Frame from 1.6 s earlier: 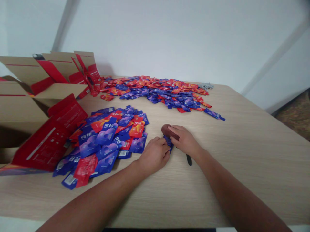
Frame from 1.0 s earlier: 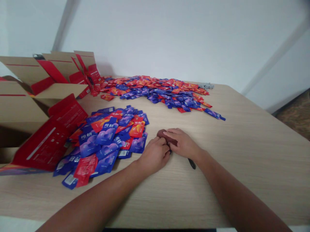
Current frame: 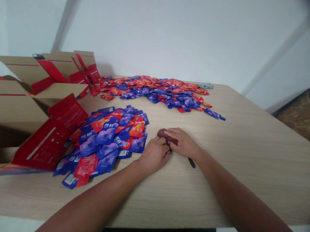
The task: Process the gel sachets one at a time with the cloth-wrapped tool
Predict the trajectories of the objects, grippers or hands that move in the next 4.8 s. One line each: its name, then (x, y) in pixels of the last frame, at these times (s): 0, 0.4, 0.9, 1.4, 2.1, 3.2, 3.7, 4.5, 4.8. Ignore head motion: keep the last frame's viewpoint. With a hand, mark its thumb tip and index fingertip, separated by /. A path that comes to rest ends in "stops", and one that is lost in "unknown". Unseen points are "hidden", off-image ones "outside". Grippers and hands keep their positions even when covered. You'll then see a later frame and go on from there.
brown cloth-wrapped tool with black strap: (170, 139) (171, 137) (172, 136) (172, 139) (177, 133) (174, 137) (173, 141) (173, 141) (175, 137)
right hand: (171, 142)/(163, 132) (171, 140)/(164, 131) (171, 140)/(165, 130) (169, 142)/(165, 136) (175, 133)/(171, 123) (171, 138)/(166, 130) (170, 142)/(163, 135) (171, 143)/(164, 134) (172, 138)/(167, 130)

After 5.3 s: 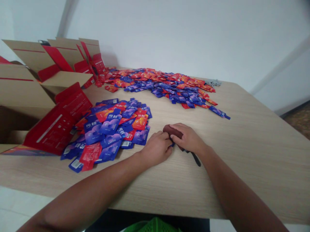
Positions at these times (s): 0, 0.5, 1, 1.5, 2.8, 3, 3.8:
brown cloth-wrapped tool with black strap: (175, 135) (177, 133) (176, 135) (179, 131) (178, 131) (175, 135) (181, 127)
blue gel sachet: (171, 142) (172, 140) (172, 144) (172, 138) (171, 138) (171, 143) (172, 136)
right hand: (173, 136)/(168, 127) (174, 134)/(170, 125) (173, 138)/(168, 128) (175, 131)/(173, 122) (175, 132)/(171, 122) (173, 137)/(167, 127) (178, 126)/(177, 119)

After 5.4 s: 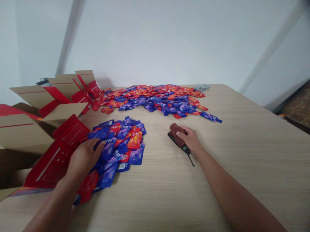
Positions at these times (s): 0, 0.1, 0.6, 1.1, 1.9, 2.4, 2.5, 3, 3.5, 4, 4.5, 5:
brown cloth-wrapped tool with black strap: (178, 136) (178, 136) (178, 135) (179, 132) (179, 131) (180, 131) (180, 132) (180, 133) (179, 131) (176, 129) stops
blue gel sachet: hidden hidden hidden (152, 107) (151, 106) (151, 108) (151, 108) (150, 114) (157, 139) (159, 140) (168, 148) (167, 151)
right hand: (177, 132)/(176, 128) (177, 132)/(176, 128) (177, 131)/(175, 126) (178, 129)/(176, 125) (179, 128)/(177, 125) (179, 128)/(177, 124) (179, 128)/(177, 124) (179, 127)/(177, 124) (179, 127)/(181, 122) (174, 131)/(171, 138) (169, 139)/(168, 143) (168, 142)/(169, 149)

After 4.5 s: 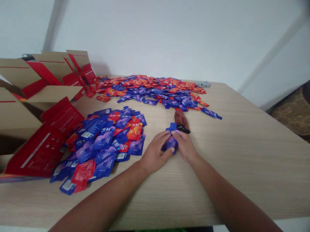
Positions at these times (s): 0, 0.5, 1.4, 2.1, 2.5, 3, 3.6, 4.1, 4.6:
blue gel sachet: (170, 140) (169, 143) (168, 147) (167, 146) (166, 144) (166, 141) (167, 137) (166, 131) (164, 129)
left hand: (172, 150)/(173, 135) (159, 131)/(159, 144) (168, 135)/(165, 141) (165, 134)/(163, 140) (164, 133)/(161, 139) (165, 134)/(159, 142) (165, 134)/(160, 142) stops
right hand: (172, 132)/(170, 136) (171, 134)/(170, 142) (168, 137)/(171, 146) (167, 135)/(169, 144) (166, 136)/(169, 145) (167, 135)/(170, 143) (168, 134)/(171, 142) (166, 136)/(168, 144) (164, 138)/(166, 145)

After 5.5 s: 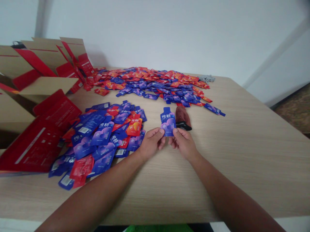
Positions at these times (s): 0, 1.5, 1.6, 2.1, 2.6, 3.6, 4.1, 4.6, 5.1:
blue gel sachet: (168, 122) (165, 125) (167, 125) (168, 127) (169, 126) (165, 137) (166, 142) (169, 148) (167, 144)
left hand: (164, 129)/(164, 140) (172, 145)/(173, 145) (169, 140)/(169, 139) (167, 131)/(163, 139) (167, 132)/(162, 139) (167, 132)/(166, 134) (165, 130)/(163, 138) (171, 135)/(168, 142) (168, 133)/(165, 139)
right hand: (174, 128)/(172, 139) (169, 130)/(167, 137) (172, 129)/(169, 136) (170, 129)/(168, 137) (167, 133)/(167, 139) (168, 134)/(172, 142) (171, 132)/(172, 140) (172, 128)/(176, 138) (169, 131)/(172, 139)

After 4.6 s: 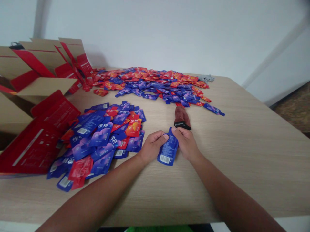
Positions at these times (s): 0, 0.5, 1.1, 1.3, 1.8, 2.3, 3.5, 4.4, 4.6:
brown cloth-wrapped tool with black strap: (182, 117) (182, 117) (182, 117) (182, 117) (180, 116) (180, 115) (170, 140) (175, 118) (178, 120)
blue gel sachet: (169, 148) (166, 145) (165, 145) (165, 147) (167, 143) (167, 139) stops
left hand: (170, 136)/(167, 143) (167, 133)/(164, 139) (163, 136)/(164, 131) (163, 136)/(163, 131) (170, 153)/(170, 145) (174, 147)/(172, 139) (172, 158)/(173, 148) (173, 159)/(171, 149) (173, 159)/(171, 150)
right hand: (172, 129)/(175, 139) (168, 131)/(172, 139) (168, 136)/(171, 140) (171, 133)/(173, 137) (173, 118)/(182, 109) (180, 117)/(179, 111) (172, 143)/(162, 135) (174, 119)/(168, 113) (177, 120)/(172, 112)

